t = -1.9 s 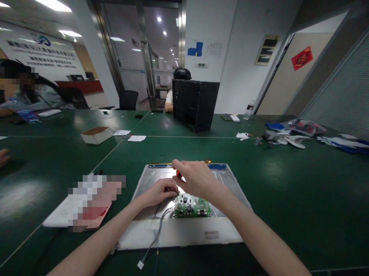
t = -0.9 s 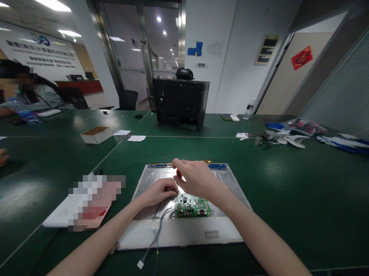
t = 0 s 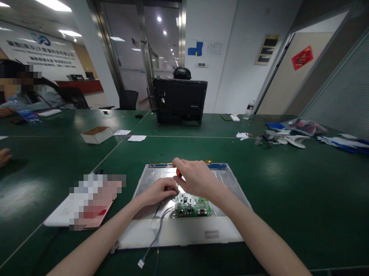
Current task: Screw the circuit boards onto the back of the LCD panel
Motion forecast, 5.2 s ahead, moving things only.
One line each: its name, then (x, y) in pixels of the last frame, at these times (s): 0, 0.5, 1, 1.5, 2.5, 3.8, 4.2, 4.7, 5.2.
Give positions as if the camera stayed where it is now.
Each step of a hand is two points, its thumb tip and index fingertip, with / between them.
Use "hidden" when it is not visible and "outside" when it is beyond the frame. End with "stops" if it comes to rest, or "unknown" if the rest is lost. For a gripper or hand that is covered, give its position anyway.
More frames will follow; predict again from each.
orange-handled screwdriver: (179, 176) (179, 175) (187, 167) (189, 166) (193, 166) (191, 182) (185, 185) (189, 182) (187, 186)
left hand: (177, 193)/(179, 194) (177, 194)/(178, 194) (175, 187)/(177, 188) (175, 187)/(184, 188) (173, 191)/(176, 193) (172, 216)/(179, 217) (171, 217)/(179, 218) (172, 218)/(179, 217) (173, 217)/(180, 214)
right hand: (179, 175)/(175, 169) (178, 174)/(176, 168) (184, 167)/(184, 160) (186, 166)/(187, 159) (190, 169)/(190, 159) (187, 188)/(185, 176) (182, 193)/(178, 182) (186, 188)/(182, 177) (183, 194)/(179, 183)

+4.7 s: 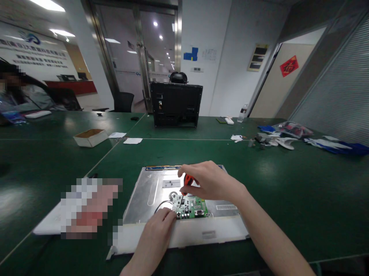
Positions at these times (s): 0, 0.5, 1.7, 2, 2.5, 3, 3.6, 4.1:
orange-handled screwdriver: (187, 183) (185, 187) (177, 197) (176, 198) stops
right hand: (184, 189)/(180, 179) (182, 195)/(178, 184) (177, 201)/(174, 197) (175, 201)/(173, 196) (175, 203)/(173, 198) (175, 204)/(173, 198) (174, 205)/(173, 199) (178, 202)/(171, 196)

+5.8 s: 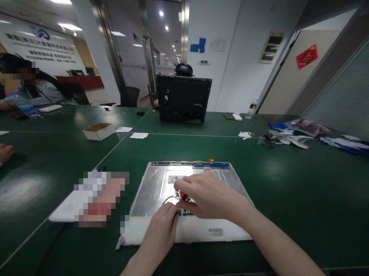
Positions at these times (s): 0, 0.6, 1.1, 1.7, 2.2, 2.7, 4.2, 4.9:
right hand: (181, 203)/(182, 195) (186, 204)/(182, 196) (184, 202)/(181, 195) (186, 204)/(180, 195) (187, 201)/(181, 193) (186, 204)/(182, 196) (183, 204)/(182, 195) (189, 204)/(182, 197)

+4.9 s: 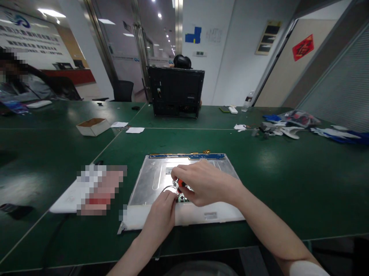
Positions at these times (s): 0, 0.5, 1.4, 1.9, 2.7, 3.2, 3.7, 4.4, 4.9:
right hand: (184, 189)/(177, 183) (181, 191)/(177, 185) (172, 192)/(176, 181) (173, 192)/(177, 184) (177, 188)/(176, 183) (177, 190)/(174, 185) (179, 191)/(173, 186) (174, 189)/(175, 182) (174, 191)/(175, 184)

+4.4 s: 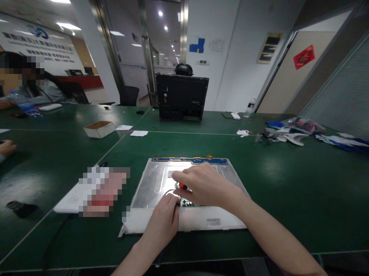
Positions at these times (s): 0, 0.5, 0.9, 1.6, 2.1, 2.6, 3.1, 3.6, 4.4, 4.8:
right hand: (178, 190)/(179, 184) (178, 193)/(179, 185) (184, 192)/(178, 188) (181, 193)/(177, 187) (185, 190)/(182, 186) (186, 194)/(178, 187) (187, 192)/(180, 184) (182, 193)/(173, 185) (177, 190)/(178, 183) (175, 198)/(178, 186)

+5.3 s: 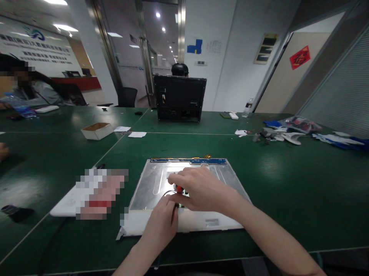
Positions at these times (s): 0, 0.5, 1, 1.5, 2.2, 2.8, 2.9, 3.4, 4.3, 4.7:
right hand: (173, 195)/(174, 187) (178, 195)/(176, 183) (174, 197)/(175, 185) (175, 197)/(177, 187) (182, 193)/(178, 185) (174, 197)/(179, 186) (175, 193)/(179, 187) (175, 191)/(175, 183) (172, 196)/(177, 182) (181, 191)/(175, 182)

